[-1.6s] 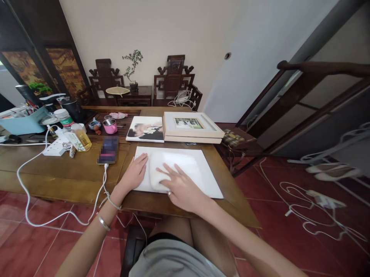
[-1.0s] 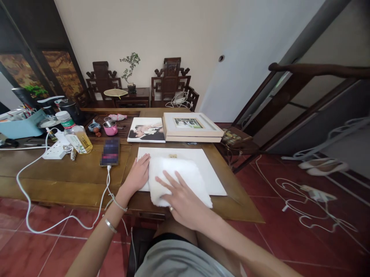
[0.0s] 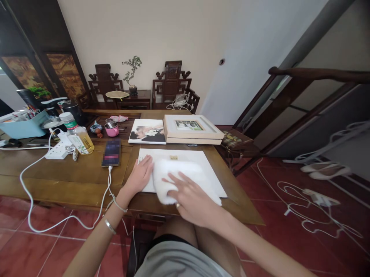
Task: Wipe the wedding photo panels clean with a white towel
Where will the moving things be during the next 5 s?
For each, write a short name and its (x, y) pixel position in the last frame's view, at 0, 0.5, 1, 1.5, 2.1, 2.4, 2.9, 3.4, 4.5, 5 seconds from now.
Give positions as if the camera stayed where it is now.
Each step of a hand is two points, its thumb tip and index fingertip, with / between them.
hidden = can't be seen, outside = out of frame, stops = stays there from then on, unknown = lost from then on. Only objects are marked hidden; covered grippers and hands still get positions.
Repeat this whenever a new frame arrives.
white fluffy towel: (183, 182) (154, 149) (196, 153) (214, 174) (205, 162) (215, 178) (201, 160) (204, 170) (181, 159) (177, 169)
right hand: (180, 202)/(167, 196) (148, 155)/(141, 155) (195, 159)/(185, 157) (220, 194)/(208, 194) (209, 176)/(197, 175) (223, 196)/(207, 196) (201, 174)/(192, 172) (206, 185)/(199, 184) (175, 173)/(166, 170) (173, 187)/(162, 183)

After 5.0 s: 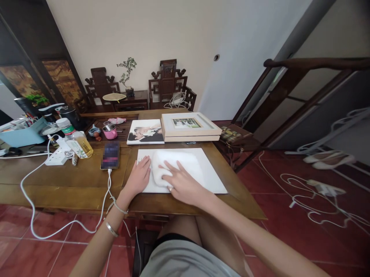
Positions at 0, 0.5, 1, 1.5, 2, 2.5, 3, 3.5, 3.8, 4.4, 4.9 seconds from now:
white fluffy towel: (176, 168) (176, 173) (175, 159) (177, 176) (155, 152) (204, 154) (213, 176) (202, 163) (216, 185) (207, 166) (201, 160)
left hand: (150, 169)/(153, 160) (149, 169)/(154, 161) (150, 165)/(154, 158) (150, 165)/(153, 157) (151, 169)/(155, 163) (151, 170)/(154, 165) (155, 173)/(154, 165) stops
right hand: (173, 187)/(162, 183) (173, 194)/(161, 191) (163, 175)/(156, 169) (173, 196)/(162, 193) (145, 152)/(143, 155) (193, 152)/(190, 149) (211, 186)/(203, 179) (199, 175)/(198, 177) (218, 203)/(214, 203) (203, 179)/(203, 181) (198, 170)/(199, 174)

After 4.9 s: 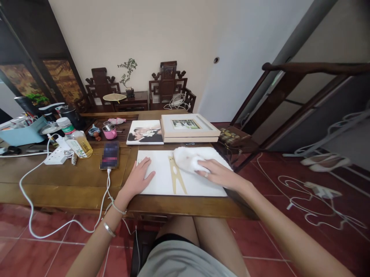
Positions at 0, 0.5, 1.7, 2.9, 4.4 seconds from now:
white fluffy towel: (199, 161) (205, 175) (178, 158) (168, 172) (208, 156)
left hand: (154, 172)/(153, 161) (152, 172)/(153, 161) (151, 170)/(154, 161) (146, 165)/(147, 153) unknown
right hand: (196, 171)/(197, 174) (201, 190)/(196, 192) (169, 170)/(164, 169) (160, 191)/(154, 191) (201, 161)/(197, 160)

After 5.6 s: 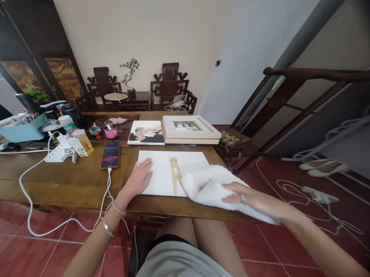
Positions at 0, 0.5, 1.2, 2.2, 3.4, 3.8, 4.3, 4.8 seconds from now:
white fluffy towel: (221, 189) (201, 158) (199, 158) (198, 162) (182, 161) (188, 189) (175, 162) (177, 174)
right hand: (224, 196)/(215, 189) (203, 173)/(187, 169) (207, 173)/(191, 167) (200, 176)/(183, 170) (184, 176)/(167, 172) (195, 213)/(173, 212) (174, 178)/(158, 172) (178, 192)/(160, 186)

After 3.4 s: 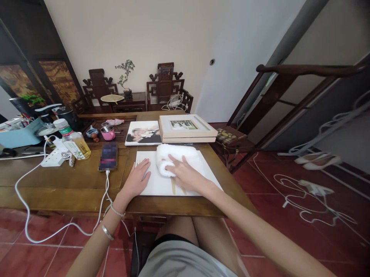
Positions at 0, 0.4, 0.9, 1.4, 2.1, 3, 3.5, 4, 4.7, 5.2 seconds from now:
white fluffy towel: (179, 160) (187, 188) (173, 161) (175, 174) (173, 187) (162, 151) (206, 165) (197, 157) (221, 193) (194, 152)
left hand: (150, 172)/(153, 163) (150, 172)/(153, 163) (149, 170)/(152, 161) (149, 170)/(153, 162) (145, 164)/(147, 154) (149, 172)/(154, 165) stops
right hand: (182, 175)/(165, 171) (194, 212)/(173, 211) (172, 177)/(156, 172) (177, 191)/(158, 186) (177, 208)/(157, 208) (156, 158)/(149, 156) (211, 179)/(195, 176) (205, 171)/(191, 169) (243, 220)/(211, 209) (200, 160)/(187, 155)

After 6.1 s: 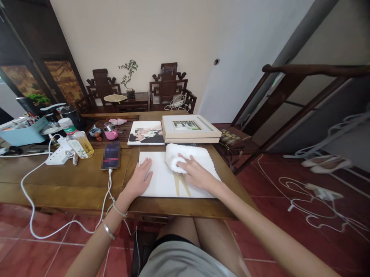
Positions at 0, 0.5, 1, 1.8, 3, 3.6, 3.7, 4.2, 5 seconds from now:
white fluffy towel: (190, 161) (194, 184) (184, 170) (177, 167) (182, 190) (155, 152) (158, 152) (210, 161) (198, 152)
right hand: (190, 174)/(176, 170) (205, 206)/(184, 205) (185, 188)/(169, 184) (173, 184)/(159, 178) (189, 210)/(170, 210) (151, 158)/(142, 157) (154, 159)/(146, 156) (212, 175)/(199, 166) (203, 162)/(191, 159)

